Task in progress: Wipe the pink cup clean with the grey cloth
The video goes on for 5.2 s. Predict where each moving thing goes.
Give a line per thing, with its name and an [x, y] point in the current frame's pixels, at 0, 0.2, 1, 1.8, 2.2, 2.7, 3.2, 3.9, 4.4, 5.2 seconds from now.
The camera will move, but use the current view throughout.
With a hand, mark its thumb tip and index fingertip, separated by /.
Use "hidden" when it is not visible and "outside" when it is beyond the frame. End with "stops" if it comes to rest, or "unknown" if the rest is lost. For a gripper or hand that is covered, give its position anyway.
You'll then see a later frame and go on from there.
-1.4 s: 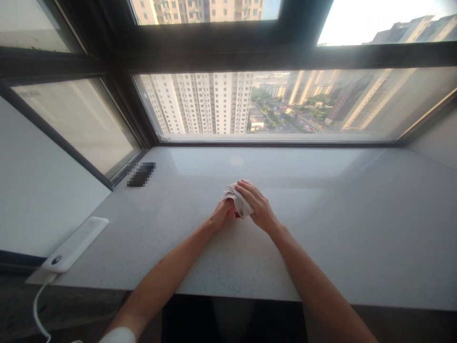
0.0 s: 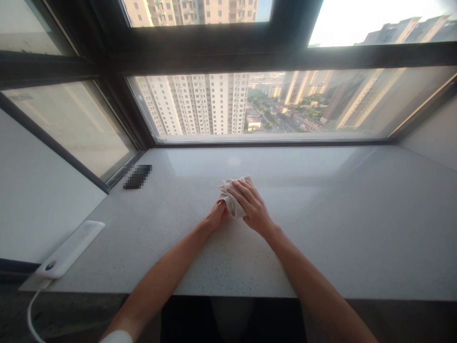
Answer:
pink cup: [230, 207] [236, 200] [235, 198] [240, 209] [236, 199] [237, 199] [237, 204] stops
grey cloth: [235, 196] [243, 189] hidden [238, 193] [240, 187] [241, 187] [240, 190] [233, 197] [238, 194] [238, 194]

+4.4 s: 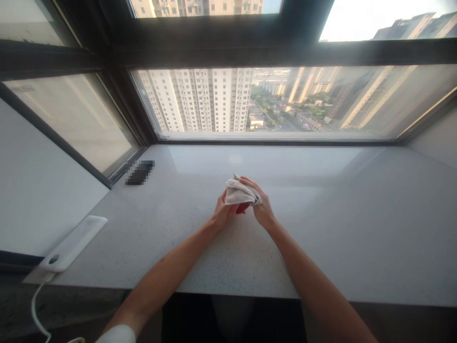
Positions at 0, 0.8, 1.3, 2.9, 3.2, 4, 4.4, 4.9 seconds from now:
pink cup: [241, 205] [240, 207] [245, 208] [238, 198] [226, 188] [230, 190] stops
grey cloth: [241, 192] [241, 192] [242, 192] [240, 184] [235, 188] [257, 188] [259, 187] [255, 196]
left hand: [239, 196]/[240, 190] [241, 198]/[242, 195] [243, 197]/[246, 196] [233, 192]/[231, 186] [218, 181]/[219, 178] [221, 183]/[224, 180] stops
right hand: [247, 196]/[240, 187] [247, 197]/[242, 182] [251, 197]/[244, 185] [249, 195]/[249, 181] [239, 198]/[240, 183] [262, 192]/[260, 192] [263, 191]/[261, 192] [259, 203]/[263, 187]

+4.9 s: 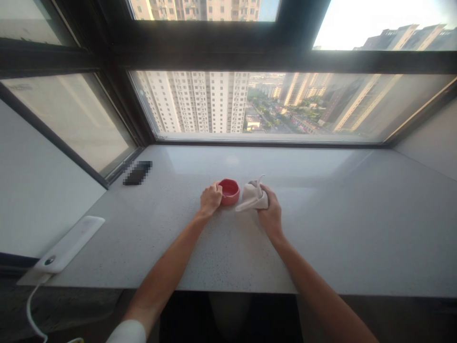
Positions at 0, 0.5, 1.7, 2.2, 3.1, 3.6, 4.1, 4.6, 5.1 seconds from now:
pink cup: [228, 192] [227, 192] [228, 193] [247, 187] [321, 187] stops
grey cloth: [253, 196] [249, 204] [226, 229] [226, 229] [224, 231] [280, 228] [348, 224] stops
left hand: [219, 186]/[222, 183] [215, 183]/[221, 182] [199, 182]/[204, 189] [202, 183]/[203, 191] [203, 185]/[205, 191] [204, 185]/[206, 191] [204, 181]/[202, 194] [195, 182]/[194, 195] [196, 188]/[192, 201]
right hand: [256, 203]/[260, 187] [247, 213]/[250, 192] [223, 200]/[236, 180] [243, 194]/[256, 179] [213, 243]/[209, 220] unknown

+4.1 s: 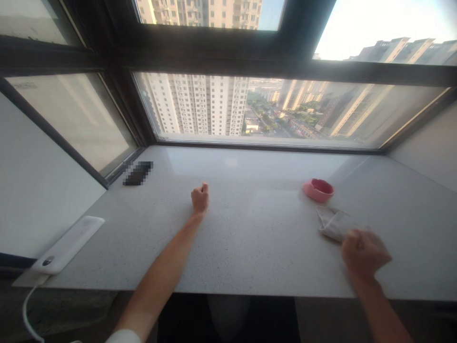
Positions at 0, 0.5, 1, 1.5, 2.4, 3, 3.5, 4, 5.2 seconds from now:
pink cup: [319, 191] [319, 191] [319, 191] [318, 189] [230, 201] [170, 189] [150, 187] [149, 190] [171, 187]
grey cloth: [341, 227] [341, 227] [341, 227] [341, 227] [341, 227] [345, 225] [289, 225] [223, 224] [145, 219]
left hand: [205, 183]/[202, 196] [196, 184]/[195, 197] [197, 189]/[193, 203] [198, 190]/[196, 204] [231, 218]/[234, 199] [177, 197]/[172, 197] [159, 191]/[154, 186] [227, 217]/[232, 204] [180, 189]/[179, 189]
right hand: [346, 231]/[341, 238] [303, 220]/[308, 235] [273, 194]/[274, 205] [310, 193]/[317, 187] [239, 210]/[231, 205] [333, 216]/[331, 206] unknown

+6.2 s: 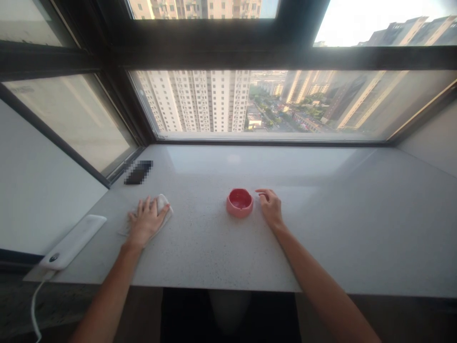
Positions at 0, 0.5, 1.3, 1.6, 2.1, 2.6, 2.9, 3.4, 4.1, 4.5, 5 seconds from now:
pink cup: [240, 203] [240, 203] [240, 203] [240, 203] [235, 200] [231, 197] [236, 197] [237, 205] stops
grey cloth: [149, 218] [222, 239] [268, 201] [298, 187] [231, 199] [239, 199] [246, 191] [238, 223] hidden hidden hidden
left hand: [167, 205]/[157, 199] [233, 234]/[233, 214] [219, 191]/[223, 188] [223, 195]/[227, 192] [230, 199]/[233, 198] [227, 193]/[231, 190] [246, 216]/[237, 188] [237, 205]/[238, 190] [244, 216]/[244, 198] [245, 218]/[244, 199] [237, 201]/[240, 192]
right hand: [263, 195]/[256, 192] [227, 252]/[212, 242] [282, 192]/[271, 194] [311, 184]/[301, 181] [238, 213]/[235, 195] [236, 204]/[240, 211] [247, 186]/[239, 193] [251, 193]/[239, 203] [253, 189]/[235, 198] [253, 188]/[235, 197] [243, 201]/[237, 214]

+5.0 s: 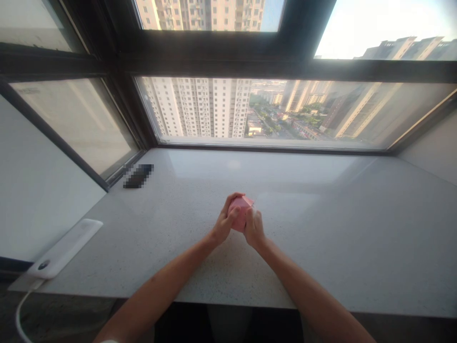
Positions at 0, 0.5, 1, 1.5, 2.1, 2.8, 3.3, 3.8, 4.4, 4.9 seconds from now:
pink cup: [241, 212] [240, 216] [241, 220] [239, 217] [239, 217] [218, 200] stops
grey cloth: hidden [244, 237] [247, 236] [245, 237] [255, 212] [266, 186] [249, 223] [249, 228] [240, 231] [231, 315]
left hand: [239, 207]/[242, 198] [245, 218]/[244, 199] [247, 226]/[245, 204] [243, 215]/[245, 202] [240, 210]/[244, 201] [207, 190]/[210, 187] stops
right hand: [246, 207]/[239, 221] [249, 200]/[236, 209] [259, 200]/[236, 214] [250, 206]/[237, 218] [243, 210]/[238, 224] [263, 204]/[254, 191] [266, 203]/[265, 194] [274, 226]/[268, 231] [254, 226]/[243, 212] [242, 334]/[228, 305]

